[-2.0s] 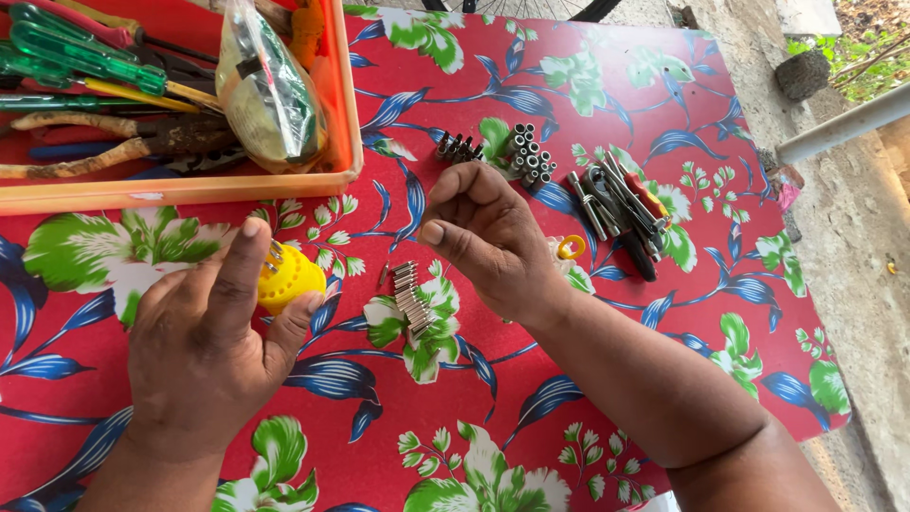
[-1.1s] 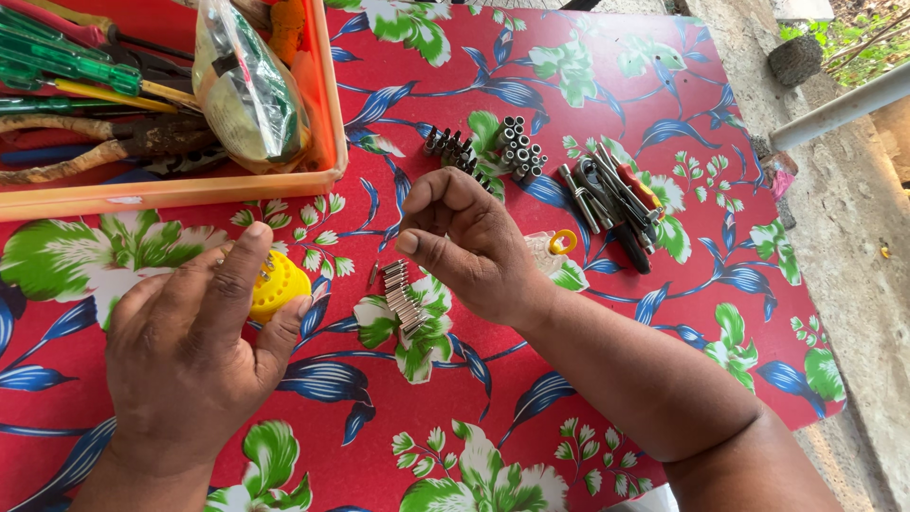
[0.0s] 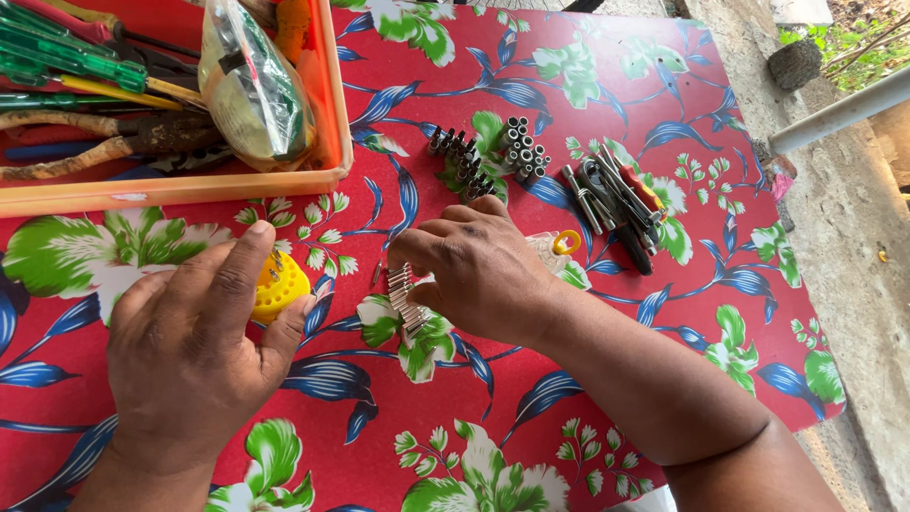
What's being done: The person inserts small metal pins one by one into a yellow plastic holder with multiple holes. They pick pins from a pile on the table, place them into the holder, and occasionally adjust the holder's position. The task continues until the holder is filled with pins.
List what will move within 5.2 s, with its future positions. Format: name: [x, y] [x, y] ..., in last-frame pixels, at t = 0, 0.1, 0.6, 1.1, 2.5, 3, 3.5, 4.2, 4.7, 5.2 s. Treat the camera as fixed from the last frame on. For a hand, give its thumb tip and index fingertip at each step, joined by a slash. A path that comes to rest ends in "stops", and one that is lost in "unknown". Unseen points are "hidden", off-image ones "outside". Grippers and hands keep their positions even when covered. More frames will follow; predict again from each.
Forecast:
right hand: [409, 306]/[396, 264] [408, 306]/[392, 264] [399, 278]/[402, 239] [428, 248]/[393, 226] [441, 279]/[388, 273] [440, 289]/[386, 286] [444, 292]/[389, 284] [442, 293]/[392, 288] [441, 290]/[403, 289] [439, 232]/[419, 227]

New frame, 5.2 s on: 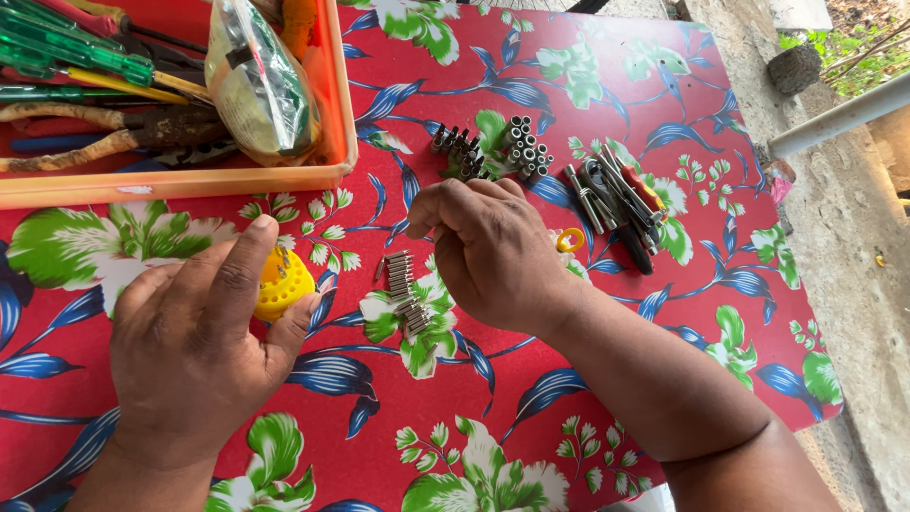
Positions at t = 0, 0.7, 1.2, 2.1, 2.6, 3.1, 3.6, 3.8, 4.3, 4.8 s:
right hand: [443, 229]/[423, 223] [445, 261]/[408, 241] [445, 272]/[403, 257] [444, 310]/[427, 314] [443, 287]/[415, 296] [415, 328]/[412, 322] [442, 288]/[413, 278] [446, 285]/[409, 277] [442, 287]/[401, 282] [433, 292]/[401, 284]

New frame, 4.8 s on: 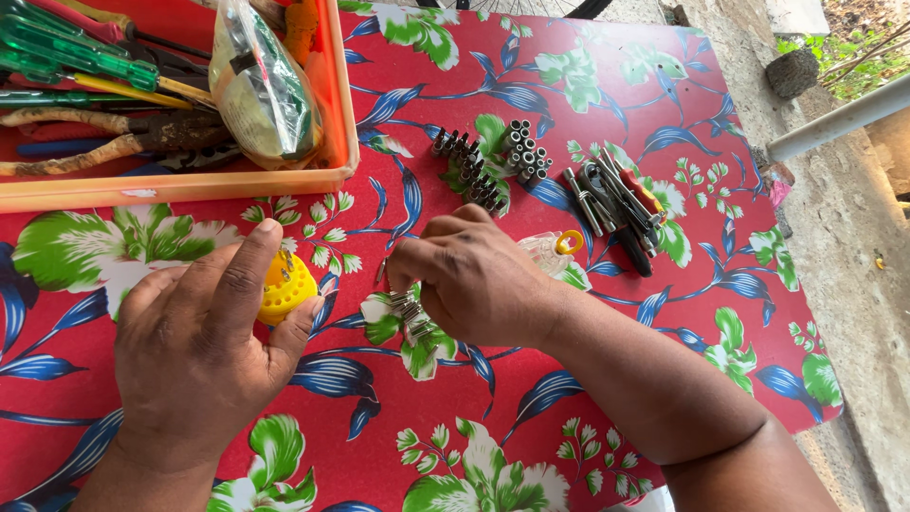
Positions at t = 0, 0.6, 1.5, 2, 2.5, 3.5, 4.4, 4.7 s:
yellow plastic pin holder: [287, 287] [286, 287] [283, 289] [286, 292] [309, 303] [333, 307] [324, 308] [317, 308]
left hand: [316, 305]/[269, 223] [316, 307]/[269, 225] [314, 304]/[267, 226] [318, 313]/[264, 227] [341, 321]/[284, 238] [355, 334]/[313, 248] [362, 333]/[296, 240] [359, 328]/[291, 241]
right hand: [434, 292]/[402, 284] [436, 291]/[404, 286] [413, 333]/[377, 331] [383, 342]/[373, 335] [383, 313]/[362, 300] [367, 327]/[364, 313] [348, 355]/[364, 299] [349, 365]/[352, 309]

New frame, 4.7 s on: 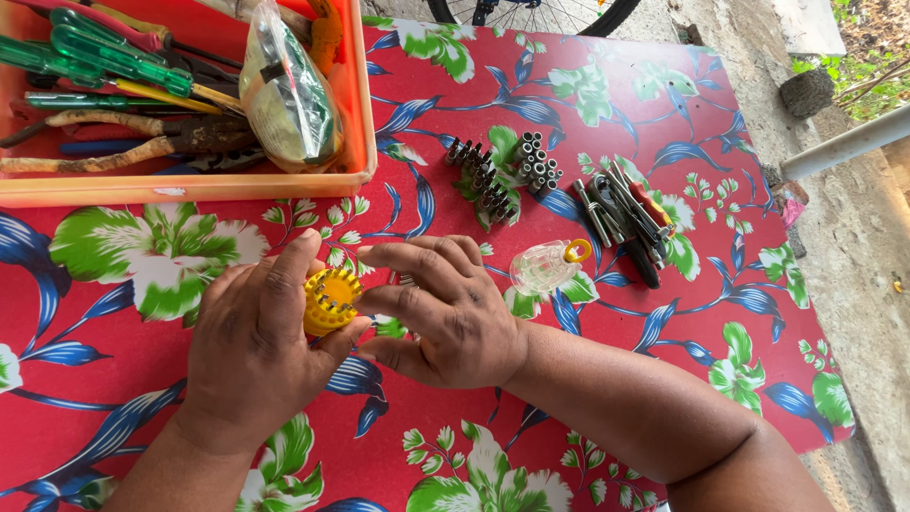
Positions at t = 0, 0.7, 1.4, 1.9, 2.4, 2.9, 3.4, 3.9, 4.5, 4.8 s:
yellow plastic pin holder: [330, 302] [294, 282] [295, 284] [294, 283] [306, 298] [326, 305] [338, 310] [329, 288] [384, 266] [382, 269]
left hand: [368, 324]/[308, 237] [328, 307]/[256, 215] [332, 309]/[259, 218] [331, 310]/[255, 216] [340, 337]/[282, 227] [342, 316]/[312, 261] [359, 340]/[325, 244] [348, 313]/[302, 224] [386, 288]/[378, 216] [387, 286]/[374, 210]
right hand: [358, 357]/[362, 303] [416, 293]/[394, 279] [407, 318]/[398, 314] [399, 328]/[383, 317] [384, 303]/[377, 295] [380, 309]/[384, 291] [385, 302]/[384, 283] [429, 255]/[414, 242] [436, 279]/[420, 249] [431, 301]/[422, 276]

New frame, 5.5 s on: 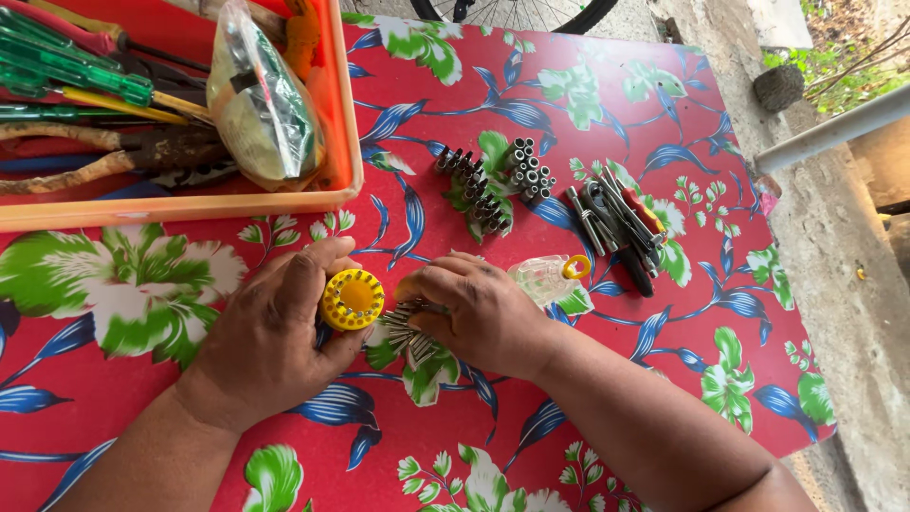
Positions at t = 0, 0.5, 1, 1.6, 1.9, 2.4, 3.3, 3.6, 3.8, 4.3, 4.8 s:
small metal pin: hidden hidden hidden [416, 300] [410, 290] [398, 298] [397, 307] hidden hidden hidden hidden
left hand: [362, 320]/[341, 242] [364, 322]/[344, 242] [364, 323]/[344, 242] [366, 326]/[343, 247] [362, 336]/[351, 265] [373, 336]/[361, 272] [387, 334]/[356, 269] [386, 334]/[350, 265] [368, 317]/[325, 249] [367, 319]/[325, 251] [377, 320]/[338, 258]
right hand: [413, 326]/[406, 295] [412, 314]/[406, 298] [414, 317]/[403, 297] [418, 304]/[433, 298] [427, 289]/[415, 281] [420, 299]/[407, 296] [406, 314]/[416, 307] [413, 311]/[416, 300] [420, 293]/[411, 284] [428, 322]/[408, 299] [423, 307]/[425, 295]

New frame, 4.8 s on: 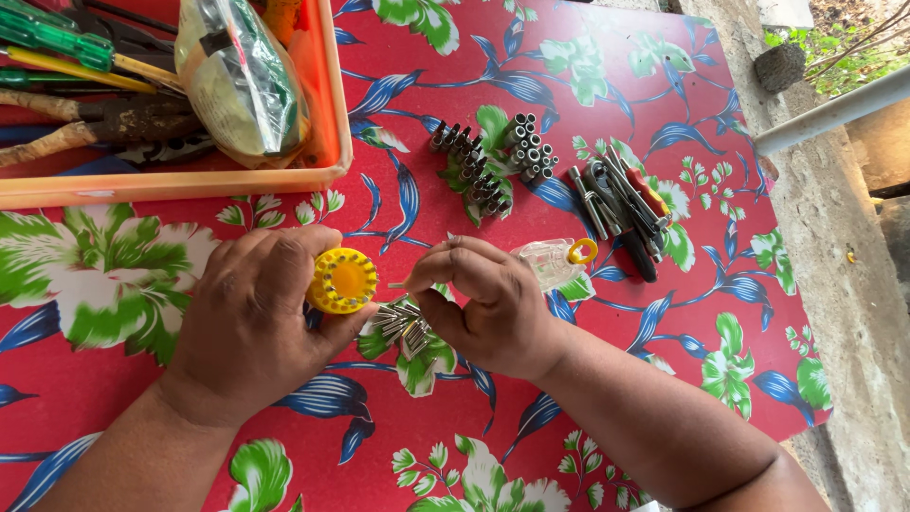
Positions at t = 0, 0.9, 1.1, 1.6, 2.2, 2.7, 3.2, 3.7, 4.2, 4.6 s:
yellow plastic pin holder: [341, 280] [363, 289] [362, 288] [330, 264] [337, 270] [356, 281] [360, 283] [350, 277] [330, 265] [329, 266]
left hand: [368, 307]/[325, 240] [377, 312]/[352, 238] [377, 313]/[348, 240] [359, 293]/[311, 220] [364, 295]/[321, 221] [372, 295]/[342, 234] [369, 298]/[343, 234] [378, 300]/[335, 227] [358, 291]/[310, 218] [356, 291]/[309, 218]
right hand: [418, 293]/[420, 282] [405, 305]/[417, 293] [405, 305]/[417, 292] [411, 301]/[395, 283] [408, 293]/[411, 283] [396, 307]/[411, 289] [401, 305]/[414, 293] [404, 296]/[410, 286] [417, 324]/[366, 302] [414, 320]/[373, 303]

